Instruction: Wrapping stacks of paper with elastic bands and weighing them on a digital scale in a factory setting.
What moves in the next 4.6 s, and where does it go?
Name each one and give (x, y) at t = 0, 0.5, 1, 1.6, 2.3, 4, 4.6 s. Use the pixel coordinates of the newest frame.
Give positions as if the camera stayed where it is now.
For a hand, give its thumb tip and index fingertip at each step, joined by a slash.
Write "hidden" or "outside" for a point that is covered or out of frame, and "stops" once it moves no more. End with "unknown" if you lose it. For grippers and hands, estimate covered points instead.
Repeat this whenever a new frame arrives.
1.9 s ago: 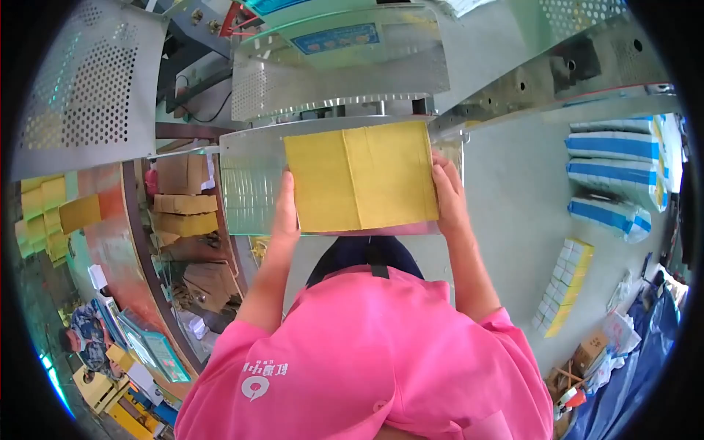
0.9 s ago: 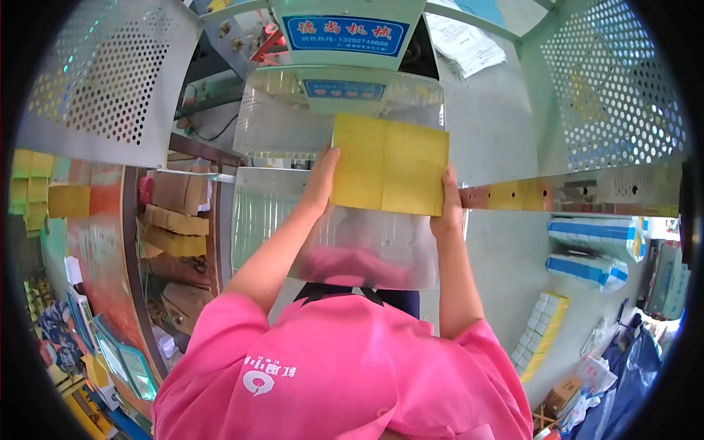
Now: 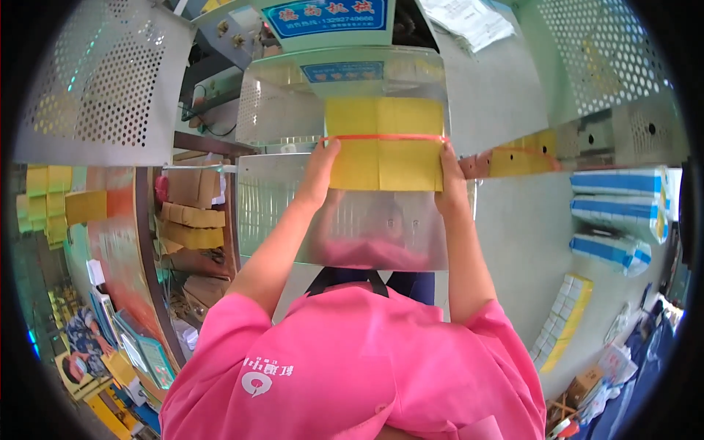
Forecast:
yellow paper stack: (385, 144) (384, 140) (371, 161) (350, 219) (350, 224) (570, 327) (581, 312)
left hand: (336, 144)/(342, 137) (340, 134)/(346, 131) (316, 161)/(331, 154) (289, 222)/(285, 223) (289, 185)/(307, 187) (594, 312)/(586, 312) (586, 295)/(583, 300)
right hand: (449, 145)/(433, 137) (438, 144)/(427, 138) (430, 159)/(418, 141) (435, 223)/(421, 227) (421, 232)/(415, 221) (567, 346)/(565, 339) (593, 313)/(589, 309)

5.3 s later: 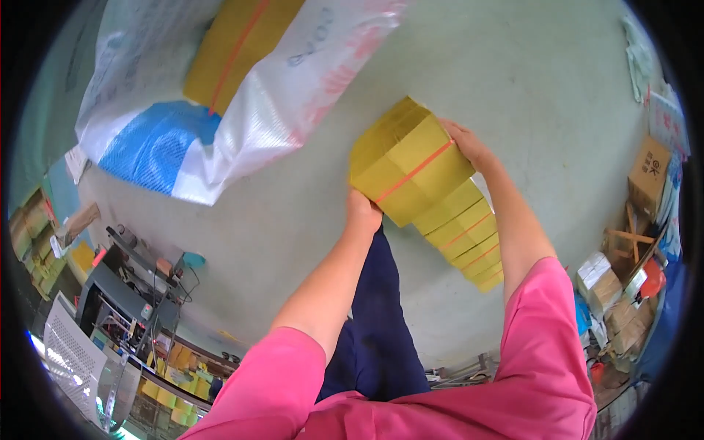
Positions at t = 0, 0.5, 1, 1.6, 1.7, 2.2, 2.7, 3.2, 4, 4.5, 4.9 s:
yellow paper stack: (411, 165) (430, 147) stops
left hand: (356, 174)/(369, 168) (264, 321)/(271, 317) (229, 361)/(233, 350) (306, 390)/(311, 386) (292, 387)/(297, 382) (253, 399)/(255, 395) (209, 418)/(212, 418) (203, 409)/(207, 414) (206, 416)/(207, 414) stops
right hand: (447, 126)/(437, 121) (449, 278)/(452, 276) (280, 313)/(287, 306) (194, 306)/(198, 302) (193, 319)/(196, 315) (207, 349)/(209, 344) (199, 372)/(200, 369) (203, 401)/(205, 401) (203, 415)/(204, 414) stops

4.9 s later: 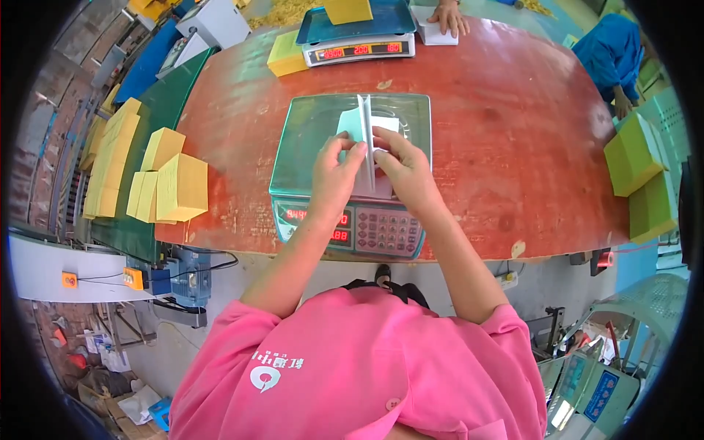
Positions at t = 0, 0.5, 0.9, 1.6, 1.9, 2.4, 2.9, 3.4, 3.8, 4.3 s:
yellow paper stack: (632, 156) (632, 156) (632, 156) (615, 142) (623, 158) (601, 215) (581, 239) (510, 393) (501, 405) (498, 407)
white paper sheets: (362, 134) (354, 142) (535, 192) (609, 190) (627, 199) (578, 275) (559, 295) outside outside outside
left hand: (359, 146)/(358, 146) (318, 171)/(326, 163) (508, 188)/(509, 187) (632, 118)/(625, 111) (638, 139)/(633, 130) (632, 210)/(639, 204) (608, 220)/(609, 196) (529, 393)/(543, 376) (523, 405)/(533, 391) (529, 399)/(526, 396)
right hand: (380, 156)/(373, 131) (391, 163)/(407, 128) (542, 214)/(542, 213) (611, 213)/(610, 212) (625, 215)/(623, 217) (576, 283)/(578, 265) (554, 312)/(559, 296) outside outside outside

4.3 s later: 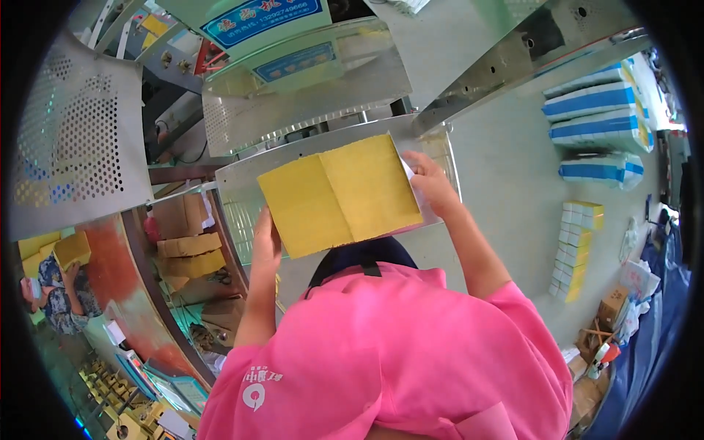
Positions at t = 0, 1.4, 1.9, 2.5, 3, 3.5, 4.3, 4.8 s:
yellow paper stack: (339, 195) (329, 196) (362, 180) (346, 185) (357, 155) (359, 146) (375, 143) (359, 148)
white paper sheets: (408, 176) (391, 164) hidden hidden hidden hidden hidden hidden
left hand: (269, 209)/(281, 198) (267, 214)/(281, 204) (281, 210)/(287, 190) (281, 197)/(299, 192) (312, 196)/(314, 185) (306, 183)/(307, 168) (304, 180)/(311, 163) (303, 190)/(303, 173)
right hand: (414, 181)/(404, 160) (400, 175)/(393, 168) (417, 167)/(405, 163) (401, 172)/(389, 158) (427, 149)/(424, 135) (424, 156)/(425, 116) (308, 164)/(305, 115) (407, 181)/(405, 155)

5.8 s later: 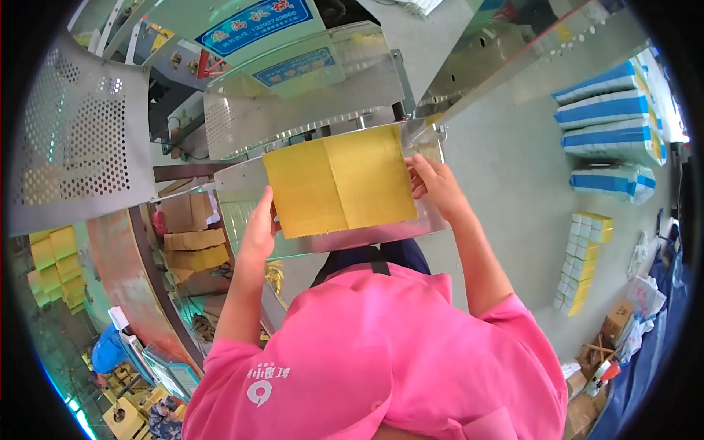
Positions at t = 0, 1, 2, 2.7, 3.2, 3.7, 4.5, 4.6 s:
yellow paper stack: (340, 181) (328, 143) (332, 129) (335, 124) (324, 150) (321, 187) (332, 198) (335, 215)
left hand: (265, 188)/(285, 187) (267, 152)/(287, 136) (281, 141)/(288, 126) (285, 132)/(299, 119) (278, 170)/(287, 158) (264, 190)/(267, 186) (256, 199)/(268, 177) (259, 209)/(268, 181)
right hand: (412, 160)/(402, 168) (391, 115)/(378, 101) (392, 104)/(379, 99) (393, 103)/(390, 100) (380, 123)/(370, 120) (394, 166)/(391, 165) (401, 179)/(398, 157) (412, 177)/(412, 153)

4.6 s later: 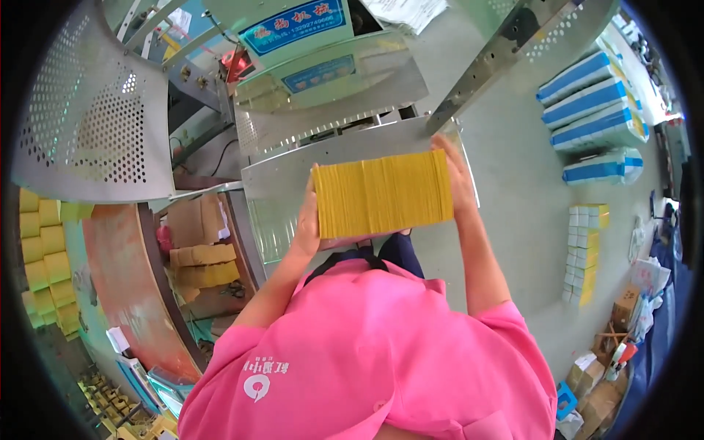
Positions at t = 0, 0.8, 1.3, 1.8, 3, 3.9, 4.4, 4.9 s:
yellow paper stack: (382, 194) (346, 188) (437, 217) (544, 293) (595, 254) (592, 244) (595, 239) hidden
left hand: (308, 188)/(312, 165) (293, 186)/(295, 168) (412, 215)/(412, 201) (573, 272)/(561, 273) (598, 239)/(596, 243) (583, 243)/(575, 248) (557, 292)/(546, 292) (532, 323)/(522, 319)
right hand: (445, 156)/(442, 137) (445, 173)/(442, 158) (503, 252)/(495, 234) (558, 318)/(554, 312) (606, 254)/(600, 255) (604, 241)/(602, 242) (584, 289)/(580, 290) (565, 253)/(565, 253)

